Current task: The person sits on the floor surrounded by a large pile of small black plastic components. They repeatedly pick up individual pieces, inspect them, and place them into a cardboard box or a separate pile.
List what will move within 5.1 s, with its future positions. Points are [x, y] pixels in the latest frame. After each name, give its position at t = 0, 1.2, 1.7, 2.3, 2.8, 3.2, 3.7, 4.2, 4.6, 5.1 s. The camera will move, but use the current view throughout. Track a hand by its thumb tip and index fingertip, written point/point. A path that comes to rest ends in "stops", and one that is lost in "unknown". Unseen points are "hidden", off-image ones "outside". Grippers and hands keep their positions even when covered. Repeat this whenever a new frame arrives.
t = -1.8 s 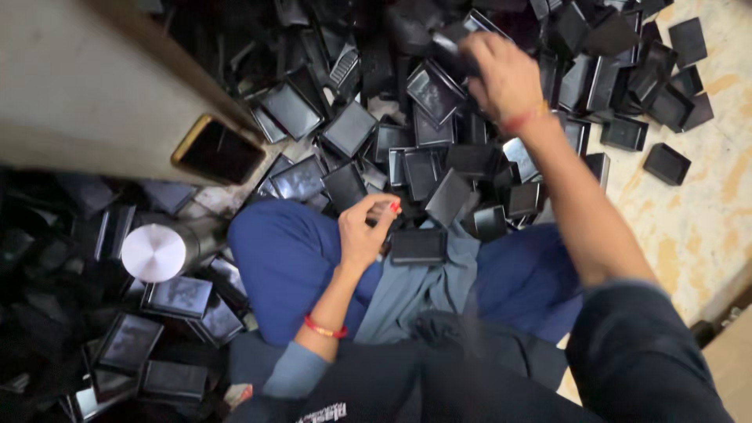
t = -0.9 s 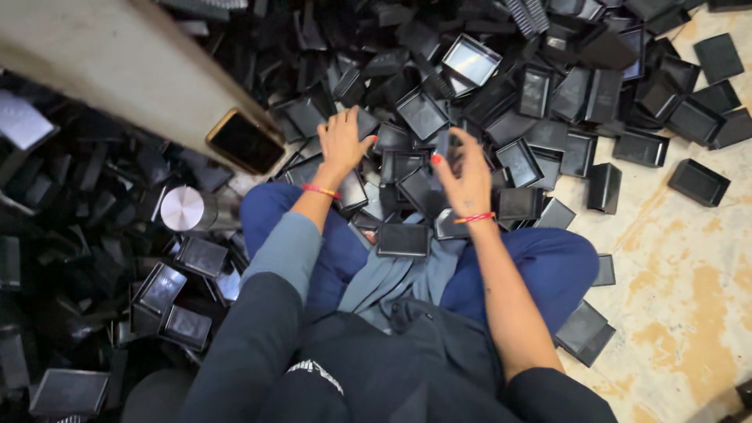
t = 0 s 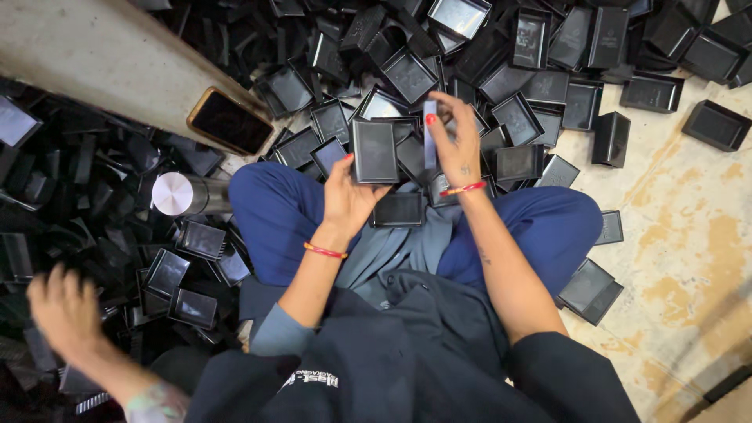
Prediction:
black plastic tray: [398, 209] [398, 209] [398, 209] [398, 209] [398, 209] [398, 209] [398, 209] [398, 209] [434, 204] [403, 215]
black plastic case half: [375, 150] [274, 170] [367, 178] [372, 157] [431, 201] [431, 227] [653, 307] [630, 306] stops
black ribbed plastic lid: [431, 135] [441, 143] [442, 126] [385, 173] [436, 202] [435, 229] [653, 307] hidden hidden hidden
black plastic lid: hidden hidden hidden hidden hidden [455, 163] [455, 163] [455, 163] [455, 163] [480, 151]
left hand: [352, 156]/[372, 149] [256, 183]/[274, 155] [350, 187]/[360, 171] [384, 180]/[381, 158] [422, 217]/[423, 196] [416, 231]/[421, 212] [386, 200]/[404, 190] [362, 198]/[386, 179] [402, 217]/[395, 171] [374, 184]/[413, 171]
right hand: [424, 124]/[434, 97] [434, 129]/[443, 112] [428, 142]/[452, 102] [390, 168]/[385, 138] [441, 180]/[462, 181] [452, 216]/[470, 214] [683, 315]/[684, 315] [494, 228]/[498, 214] [454, 200]/[456, 188] [477, 164]/[490, 152]

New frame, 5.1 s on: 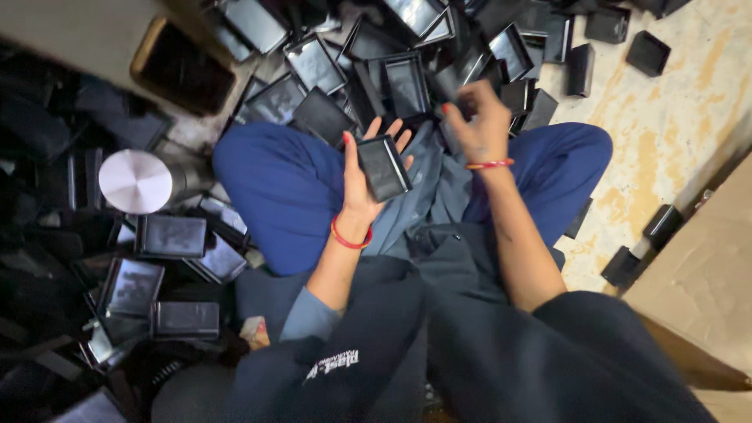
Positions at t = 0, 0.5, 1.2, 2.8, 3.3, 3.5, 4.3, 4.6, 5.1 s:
black plastic tray: [383, 167] [388, 167] [389, 154] [426, 147] [434, 149] [609, 122] [578, 215] [570, 219] [586, 224]
black plastic lid: [452, 88] [403, 159] [396, 158] [430, 149] [437, 150] [612, 123] [580, 216] [572, 219] [589, 222]
left hand: [343, 136]/[380, 117] [368, 138]/[394, 121] [372, 141]/[391, 128] [409, 163]/[410, 139] [417, 157]/[413, 130] [450, 191]/[465, 159] outside outside outside
right hand: [448, 102]/[462, 89] [397, 164]/[408, 124] [395, 167]/[397, 136] [440, 128]/[445, 105] [468, 139]/[468, 126] [630, 141]/[633, 140] [581, 227]/[577, 229] [567, 233]/[573, 236] [503, 159]/[506, 137]

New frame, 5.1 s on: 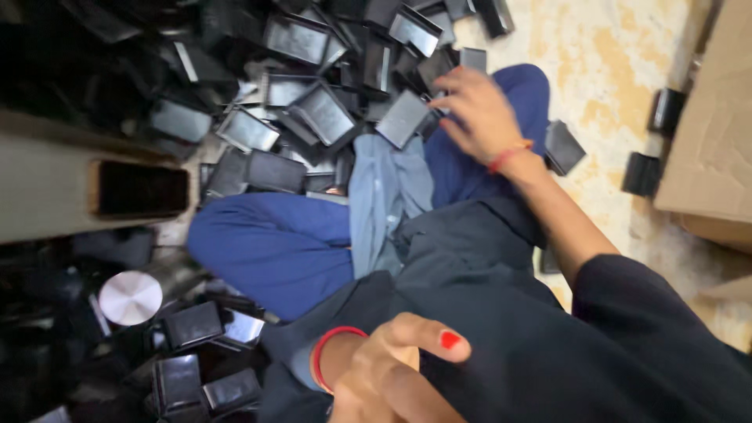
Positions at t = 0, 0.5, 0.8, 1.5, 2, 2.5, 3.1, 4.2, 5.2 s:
black embossed plastic case half: [403, 118] [393, 119] [392, 93] [310, 157] [307, 162] [319, 142] [336, 158] [358, 151] [588, 141]
black plastic lid: hidden hidden hidden hidden outside [330, 135] [341, 154] [358, 151] [588, 141]
left hand: outside outside outside [342, 157]/[311, 133] [284, 158]/[305, 130] [323, 142]/[316, 118] [317, 144]/[328, 124] [349, 154]/[347, 142] [295, 163]/[312, 150]
right hand: [454, 126]/[443, 106] [407, 139]/[384, 100] [395, 111]/[404, 69] [343, 106]/[345, 110] outside [338, 164]/[346, 134] [338, 151]/[330, 117] [355, 133]/[361, 129] [599, 146]/[601, 143]

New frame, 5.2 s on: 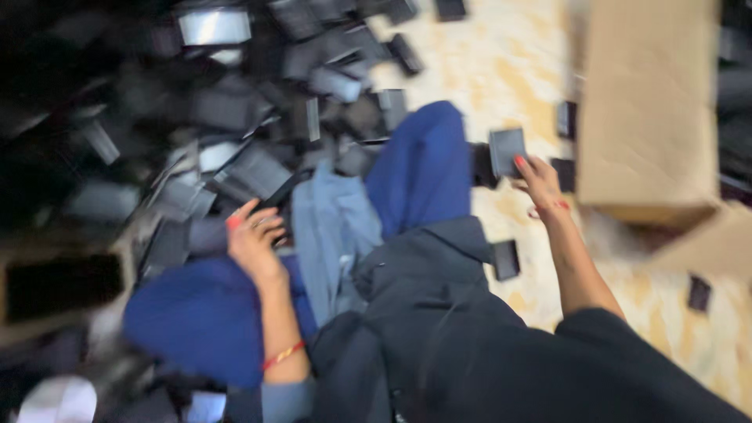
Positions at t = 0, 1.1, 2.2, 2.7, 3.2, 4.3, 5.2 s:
black embossed plastic case half: [506, 153] [480, 162] [480, 162] [480, 162] [480, 162] [480, 162] hidden
black plastic lid: [506, 153] [480, 162] [480, 162] [480, 162] [480, 162] [480, 162] hidden
black plastic case half: hidden [279, 219] [273, 214] [274, 213] [273, 217] [269, 212] [484, 123]
black ribbed plastic lid: hidden hidden hidden hidden [233, 41] [264, 201] [484, 123]
left hand: [236, 220]/[252, 202] [263, 215]/[262, 193] [251, 211]/[257, 187] [252, 211]/[258, 188] [253, 213]/[257, 191] [260, 210]/[248, 187] [309, 225]/[308, 206]
right hand: [518, 155]/[519, 152] [203, 81]/[207, 71] [239, 90]/[216, 56] [232, 86]/[217, 52] [231, 58]/[220, 41] [262, 207]/[253, 183] [505, 79]/[503, 99]

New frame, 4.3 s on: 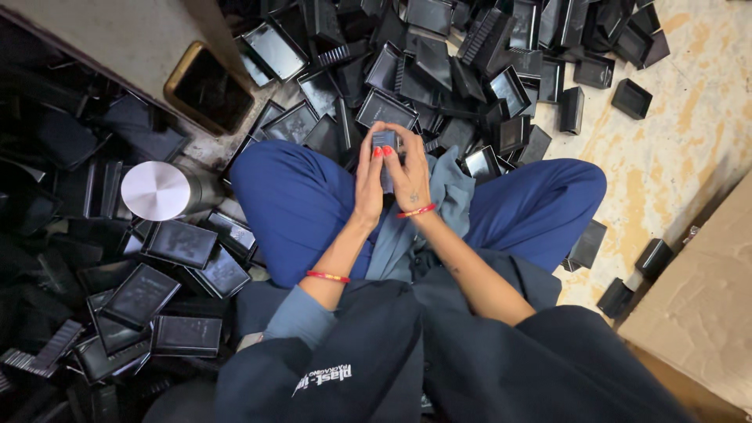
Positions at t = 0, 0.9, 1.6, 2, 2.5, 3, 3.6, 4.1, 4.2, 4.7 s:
black plastic case half: [382, 159] [609, 215] [559, 244] [538, 245] [546, 255] hidden hidden hidden hidden hidden
black ribbed plastic lid: [385, 147] [609, 215] [559, 244] [538, 245] [546, 255] hidden hidden hidden hidden hidden
stack of black plastic cases: hidden [601, 248] [601, 248] [576, 243] [591, 254] [555, 276] [444, 294] [483, 260] [486, 257] [549, 263]
closed black plastic case: hidden hidden hidden hidden hidden [577, 253] [517, 253] [557, 254] [569, 252] [494, 199]
left hand: [377, 151]/[377, 126] [404, 192]/[410, 176] [563, 281]/[530, 248] [546, 258]/[523, 248] [553, 257]/[533, 246] [498, 307]/[477, 230] [380, 324]/[383, 259] [405, 309]/[407, 244] [406, 311]/[410, 244] [464, 335]/[445, 209]
right hand: [384, 151]/[389, 127] [660, 193]/[640, 207] [581, 240]/[582, 225] [541, 250]/[548, 238] [542, 261]/[536, 249] [583, 275]/[579, 254] [505, 257]/[545, 245] [538, 249]/[572, 242] [559, 242]/[581, 236] [488, 239]/[494, 194]

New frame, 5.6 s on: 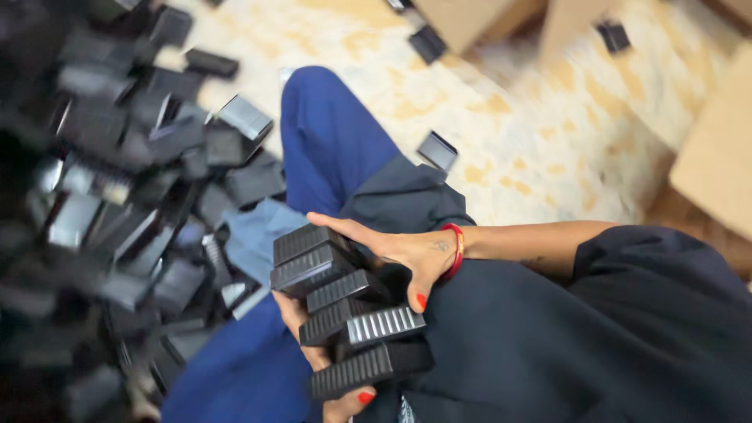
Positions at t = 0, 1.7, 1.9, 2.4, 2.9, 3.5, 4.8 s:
left hand: [297, 320]/[282, 281] [193, 160]/[194, 137] [141, 217]/[144, 190] [175, 307]/[178, 275] [201, 286]/[192, 264] [211, 287]/[197, 271] [310, 205]/[303, 197]
right hand: [421, 307]/[314, 216] [538, 187]/[537, 185] [501, 198]/[494, 196] [348, 121]/[345, 112] [237, 163]/[209, 146] [302, 203]/[256, 218] unknown

